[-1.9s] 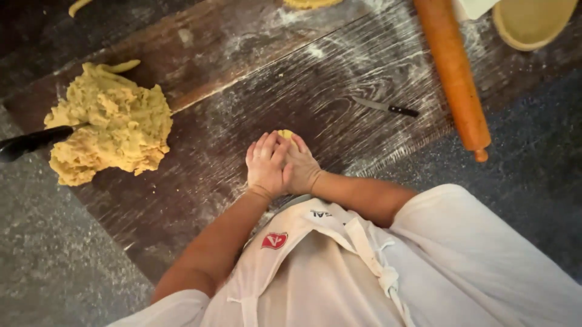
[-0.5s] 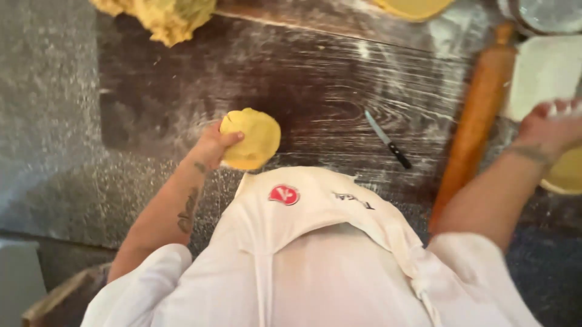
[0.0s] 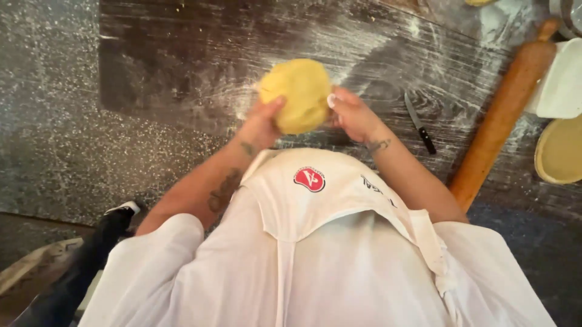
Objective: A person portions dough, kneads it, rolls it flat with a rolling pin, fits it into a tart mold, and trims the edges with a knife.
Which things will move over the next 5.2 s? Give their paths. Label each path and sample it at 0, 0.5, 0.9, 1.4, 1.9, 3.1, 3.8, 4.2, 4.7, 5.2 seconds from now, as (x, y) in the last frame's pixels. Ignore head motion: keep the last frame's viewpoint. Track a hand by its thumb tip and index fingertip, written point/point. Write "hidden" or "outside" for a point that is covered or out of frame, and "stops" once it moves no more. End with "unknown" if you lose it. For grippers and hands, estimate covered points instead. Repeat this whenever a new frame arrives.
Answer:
flat round piece of yellow dough: (296, 95) (325, 77) (328, 93) (334, 74) (337, 79) (335, 80) (325, 87) (327, 79) stops
wooden rolling pin: (502, 125) (502, 125) (502, 125) (502, 125) (502, 125) (502, 125) (502, 125) (502, 125) (504, 116) (482, 109)
small black-handled knife: (419, 125) (419, 125) (419, 125) (419, 125) (419, 125) (419, 125) (419, 125) (418, 113) hidden hidden
left hand: (288, 92)/(287, 80) (311, 83)/(305, 56) (347, 102)/(361, 73) (350, 93)/(363, 66) (351, 106)/(370, 72) (330, 30)/(330, 33) (328, 71)/(331, 60) (316, 62)/(315, 43) (334, 130)/(351, 87) (313, 80)/(317, 59)
right hand: (330, 94)/(328, 84) (337, 83)/(349, 60) (312, 90)/(322, 60) (320, 92)/(321, 57) (432, 72)/(437, 58) (373, 80)/(364, 87) (358, 87)/(366, 55) (417, 127)/(428, 114) (479, 122)/(504, 119) (449, 146)/(479, 128)

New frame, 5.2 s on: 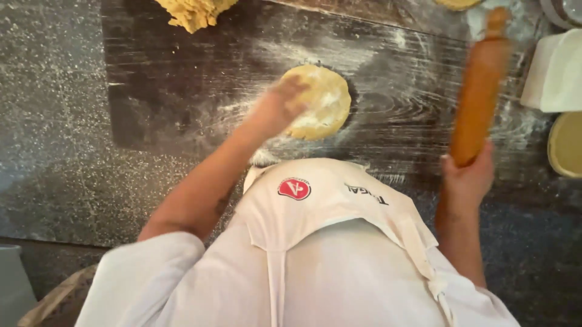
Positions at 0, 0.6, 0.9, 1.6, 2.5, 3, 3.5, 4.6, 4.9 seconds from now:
wooden rolling pin: (476, 114) (316, 107) (315, 74) (317, 65) (310, 121) (311, 93) (313, 101) (310, 95) (313, 53)
left hand: (301, 104)/(304, 84) (205, 84)/(207, 93) (190, 54)/(192, 72) (186, 36)/(187, 54) (190, 97)/(190, 113) (187, 68)/(192, 80) (175, 75)/(177, 96) (186, 47)/(188, 66) (183, 23)/(192, 41)
right hand: (445, 154)/(474, 134) (434, 97)/(428, 103) (426, 91)/(438, 83) (445, 66)/(448, 73) (421, 116)/(420, 129) (426, 100)/(429, 98) (444, 90)/(447, 104) (425, 82)/(419, 87) (441, 62)/(441, 64)

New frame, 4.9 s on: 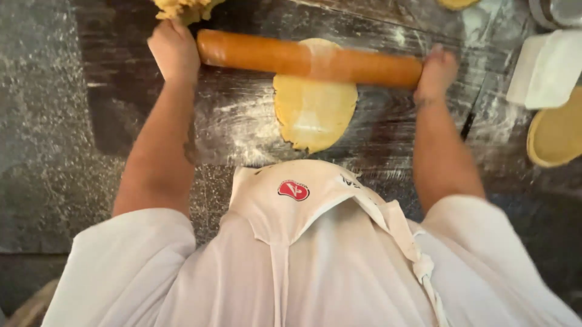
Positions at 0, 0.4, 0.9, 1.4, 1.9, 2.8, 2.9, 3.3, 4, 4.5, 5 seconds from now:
flat round piece of yellow dough: (316, 95) (316, 95) (316, 95) (316, 95) (316, 95) (316, 95) (316, 95) (316, 95) (303, 99) (366, 94) (366, 94)
wooden rolling pin: (310, 60) (309, 88) (304, 117) (303, 146) (302, 150) (306, 42) (309, 37) (318, 83) (431, 118) (364, 118) (336, 115)
left hand: (176, 27)/(184, 45) (181, 54)/(186, 70) (183, 69)/(186, 82) (182, 112)/(185, 125) (189, 117)/(191, 128) (158, 8)/(164, 23) (161, 20)/(166, 34) (188, 37)/(190, 61) (271, 57)/(256, 52) (256, 97)/(262, 98) (228, 56)/(227, 64)
right hand: (432, 72)/(433, 74) (419, 94)/(415, 102) (417, 100)/(411, 107) (413, 152)/(405, 165) (402, 145)/(401, 156) (434, 44)/(438, 50) (431, 46)/(431, 49) (378, 94)/(387, 74) (415, 137)/(439, 127) (357, 138)/(375, 110) (435, 129)/(429, 135)

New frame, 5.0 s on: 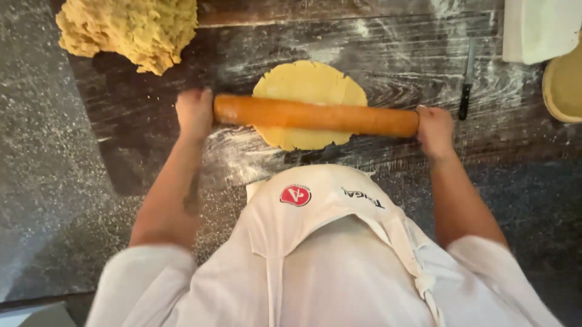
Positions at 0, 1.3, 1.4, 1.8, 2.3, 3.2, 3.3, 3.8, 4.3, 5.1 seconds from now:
wooden rolling pin: (316, 116) (322, 68) (317, 104) (324, 72) (327, 69) (310, 133) (313, 136) (328, 59) (310, 131) (322, 86)
left hand: (203, 90)/(206, 97) (208, 34)/(207, 46) (205, 58)/(206, 72) (208, 39)/(207, 51) unknown
right hand: (425, 104)/(421, 112) (433, 91)/(433, 98) (430, 109)/(427, 116) (438, 89)/(432, 98) (440, 75)/(442, 83) (414, 139)/(410, 146) (414, 135)/(412, 142) (443, 76)/(444, 78) (411, 136)/(406, 145) (428, 110)/(420, 124)

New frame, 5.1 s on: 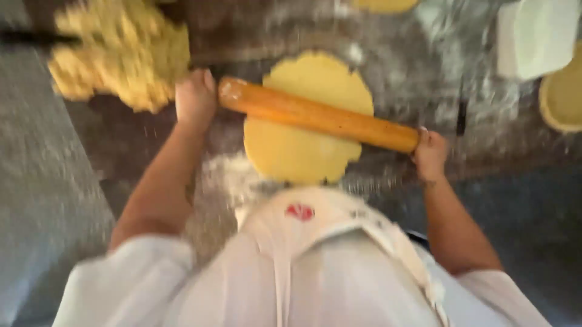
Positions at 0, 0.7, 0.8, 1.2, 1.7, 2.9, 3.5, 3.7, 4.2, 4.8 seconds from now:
flat round piece of yellow dough: (309, 118) (309, 118) (309, 137) (300, 131) (299, 137) (327, 122) stops
wooden rolling pin: (318, 115) (369, 147) (403, 154) (424, 148) (379, 157) (324, 91) (333, 62) (315, 148) (317, 164) (328, 55)
left hand: (210, 75)/(206, 85) (307, 68)/(308, 49) (325, 80)/(330, 55) (292, 85)/(288, 69) (275, 153)/(268, 150) (210, 56)/(207, 63) (210, 87)/(207, 90) (209, 102)/(207, 104) (210, 135)/(210, 141) (196, 34)/(197, 48)
right hand: (425, 133)/(418, 146) (363, 187)/(383, 159) (383, 182)/(408, 163) (401, 166)/(428, 154) (374, 190)/(391, 159) (432, 114)/(437, 109) (452, 78)/(449, 89) (419, 148)/(418, 151) (421, 156)/(417, 166) (451, 57)/(447, 69)

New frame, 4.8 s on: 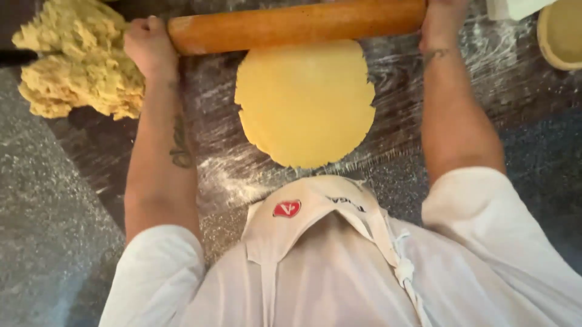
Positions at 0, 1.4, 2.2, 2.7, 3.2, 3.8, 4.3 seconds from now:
flat round piece of yellow dough: (306, 91) (306, 91) (306, 91) (306, 91) (305, 106) (303, 104) (293, 107)
wooden rolling pin: (297, 25) (300, 100) (307, 135) (306, 171) (398, 128) (427, 104) (427, 104)
left hand: (155, 27)/(159, 41) (177, 94)/(179, 96) (191, 126)/(193, 137) (200, 163)/(203, 178) (259, 77)/(243, 53) (253, 74)/(248, 70) (244, 118)/(244, 114)
right hand: (431, 4)/(429, 18) (418, 63)/(418, 75) (418, 89)/(414, 99) (407, 140)/(408, 148) (386, 157)/(406, 133) (365, 139)/(376, 125) (345, 120)/(345, 114)

